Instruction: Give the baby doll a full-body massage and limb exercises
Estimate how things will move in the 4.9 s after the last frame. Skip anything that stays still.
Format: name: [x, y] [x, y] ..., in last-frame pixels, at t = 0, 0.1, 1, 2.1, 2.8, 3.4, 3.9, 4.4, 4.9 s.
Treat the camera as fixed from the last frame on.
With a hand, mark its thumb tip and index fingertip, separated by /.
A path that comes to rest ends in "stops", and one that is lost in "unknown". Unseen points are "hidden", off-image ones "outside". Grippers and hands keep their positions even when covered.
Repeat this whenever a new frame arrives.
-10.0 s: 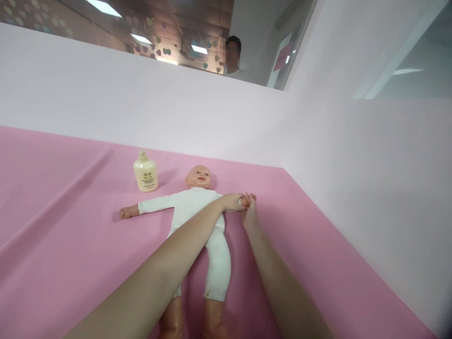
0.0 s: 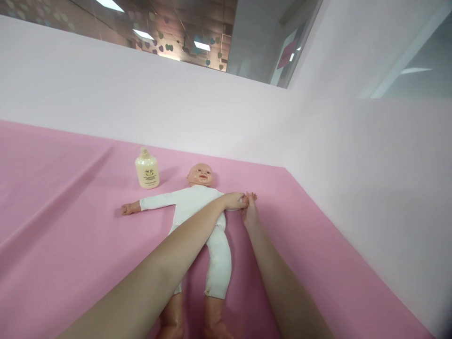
left hand: [246, 205]/[245, 202] [247, 205]/[246, 202] [245, 210]/[249, 200] [248, 208]/[250, 200] [249, 196]/[253, 199] [179, 197]/[182, 196] [138, 189]/[145, 190] [138, 183]/[144, 185] [133, 185]/[141, 192]

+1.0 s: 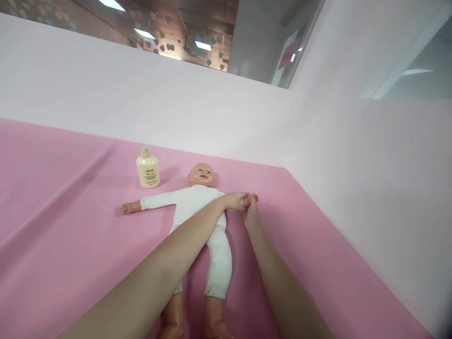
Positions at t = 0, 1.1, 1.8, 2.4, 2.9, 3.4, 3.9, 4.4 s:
left hand: [245, 210]/[250, 200] [248, 209]/[250, 200] [249, 196]/[253, 199] [179, 196]/[182, 196] [138, 188]/[145, 190] [138, 182]/[145, 184] [134, 184]/[142, 191] [146, 187]/[146, 194]
right hand: [250, 193]/[247, 191] [252, 192]/[247, 193] [250, 193]/[248, 194] [248, 198]/[257, 192] [237, 197]/[244, 184] [153, 202]/[152, 184] [140, 202]/[147, 196] [145, 197]/[149, 198]

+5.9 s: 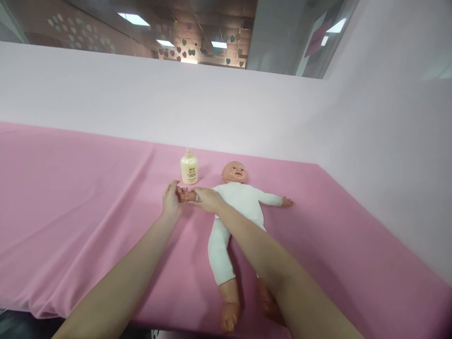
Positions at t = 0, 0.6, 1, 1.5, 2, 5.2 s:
left hand: [179, 179]/[180, 182] [188, 182]/[190, 187] [196, 184]/[193, 185] [188, 187]/[182, 189] [186, 194]/[188, 191] unknown
right hand: [185, 204]/[191, 195] [190, 195]/[193, 195] [190, 198]/[192, 192] [200, 198]/[196, 198] [237, 261]/[211, 246] [219, 326]/[215, 303]

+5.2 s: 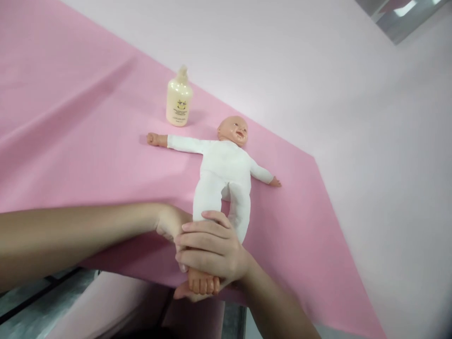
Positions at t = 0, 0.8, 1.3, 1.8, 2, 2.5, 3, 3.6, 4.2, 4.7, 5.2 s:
right hand: [171, 282]/[173, 259] [163, 334]/[175, 285] [160, 328]/[171, 282] [162, 308]/[169, 284] [171, 281]/[168, 277] [233, 238]/[209, 221] [234, 260]/[222, 245] [215, 256]/[210, 250] [227, 297]/[215, 257] [209, 267]/[217, 270] [215, 265]/[218, 261]

